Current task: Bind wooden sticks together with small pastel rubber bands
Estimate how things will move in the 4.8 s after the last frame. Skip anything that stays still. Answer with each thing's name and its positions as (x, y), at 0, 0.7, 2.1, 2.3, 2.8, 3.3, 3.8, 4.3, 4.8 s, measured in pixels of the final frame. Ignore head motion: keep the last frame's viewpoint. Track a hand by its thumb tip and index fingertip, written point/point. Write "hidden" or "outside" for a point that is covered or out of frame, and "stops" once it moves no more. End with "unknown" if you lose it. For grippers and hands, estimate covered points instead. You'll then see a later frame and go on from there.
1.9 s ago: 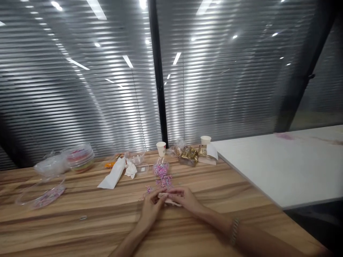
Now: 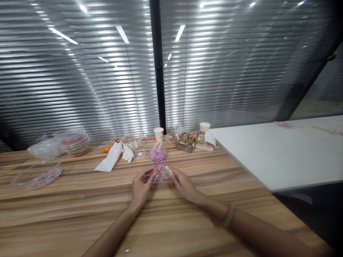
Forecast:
bundle of wooden sticks: (169, 171) (174, 167) (173, 178) (174, 177) (174, 175) (172, 174) (172, 175) (172, 173) (177, 170)
left hand: (156, 173)/(154, 169) (161, 181)/(162, 177) (168, 189)/(168, 177) (165, 182)/(166, 181) (162, 179)/(162, 176) (161, 178)/(162, 177) (156, 178)/(159, 176) (161, 180)/(165, 177) (155, 181)/(159, 173)
right hand: (170, 174)/(169, 177) (172, 172)/(171, 168) (170, 179)/(166, 179) (172, 180)/(166, 179) (169, 176)/(168, 178) (169, 176)/(167, 178) (168, 177)/(167, 178) (168, 176)/(165, 175) (172, 170)/(172, 172)

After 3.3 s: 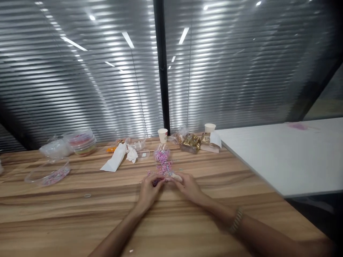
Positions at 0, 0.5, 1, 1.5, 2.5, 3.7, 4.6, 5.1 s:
small pastel rubber band: hidden hidden hidden hidden hidden (168, 182) (172, 188) (167, 186)
left hand: (165, 181)/(166, 180) (161, 180)/(164, 179) (166, 183)/(169, 180) (159, 184)/(164, 175) (164, 183)/(164, 181) (168, 184)/(170, 184) (175, 190)/(169, 188) (170, 181)/(165, 176)
right hand: (173, 179)/(171, 181) (173, 180)/(171, 181) (172, 179)/(169, 178) (176, 173)/(177, 175) (175, 175)/(176, 177) (171, 183)/(174, 186) (174, 180)/(175, 182) (170, 184)/(169, 186)

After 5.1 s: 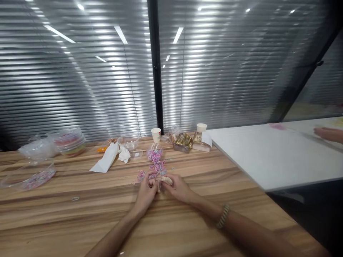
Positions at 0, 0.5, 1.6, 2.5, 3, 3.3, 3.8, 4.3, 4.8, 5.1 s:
bundle of wooden sticks: (167, 180) (168, 178) (167, 179) (165, 173) (162, 178) (161, 179) (160, 179) (162, 178) (158, 184) (159, 179)
left hand: (161, 179)/(157, 174) (160, 179)/(143, 165) (153, 175)/(154, 171) (162, 184)/(143, 160) (160, 189)/(150, 161) (161, 190)/(145, 160) (160, 189)/(148, 162) stops
right hand: (162, 183)/(162, 184) (162, 179)/(162, 180) (161, 181)/(161, 181) (167, 173)/(161, 174) (164, 178)/(164, 187) (163, 180)/(163, 189) (163, 180)/(163, 189) (164, 177)/(164, 187) (161, 186)/(160, 188) (163, 182)/(160, 184)

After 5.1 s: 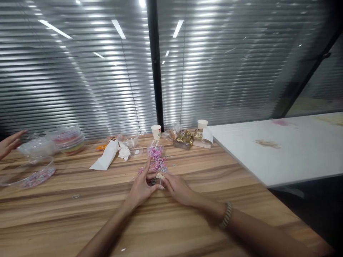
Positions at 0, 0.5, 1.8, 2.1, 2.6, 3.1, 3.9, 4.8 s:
left hand: (162, 186)/(149, 158) (159, 181)/(153, 159) (159, 174)/(160, 179) (158, 175)/(160, 178) (163, 179)/(163, 182) (159, 179)/(160, 180) (163, 186)/(167, 180) unknown
right hand: (164, 179)/(161, 180) (166, 174)/(166, 178) (167, 175)/(166, 180) (164, 183)/(159, 180) (166, 181)/(168, 180) (168, 180)/(165, 179) (168, 179)/(167, 178) (166, 184)/(162, 177)

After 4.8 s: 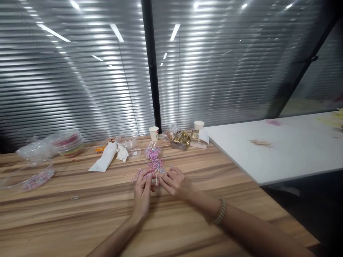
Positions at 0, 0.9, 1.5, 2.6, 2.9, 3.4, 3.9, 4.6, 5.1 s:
bundle of wooden sticks: (158, 177) (160, 174) (157, 181) (163, 176) (161, 173) (158, 177) (166, 177) (169, 179) (171, 182)
bundle of wooden sticks: (260, 143) (260, 143) (260, 143) (260, 143) (260, 143) (260, 143) (260, 143) (260, 143) (255, 139)
right hand: (163, 183)/(159, 176) (163, 179)/(165, 176) (164, 182)/(159, 177) (163, 176)/(164, 180) (164, 174)/(163, 179) (162, 181)/(161, 183) (179, 154)/(177, 155) (263, 150)/(264, 144) (254, 144)/(254, 137)

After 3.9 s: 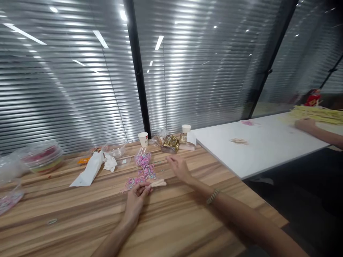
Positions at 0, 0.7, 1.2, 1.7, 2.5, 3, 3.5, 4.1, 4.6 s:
bundle of wooden sticks: (158, 183) (160, 185) (162, 188) (165, 191) (163, 190) (160, 183) (159, 178) (160, 181) (161, 184)
bundle of wooden sticks: (239, 141) (239, 141) (234, 139) (221, 146) (198, 157) (174, 172) (179, 170) stops
right hand: (169, 158)/(168, 160) (242, 149)/(242, 143) (234, 144)/(233, 138) unknown

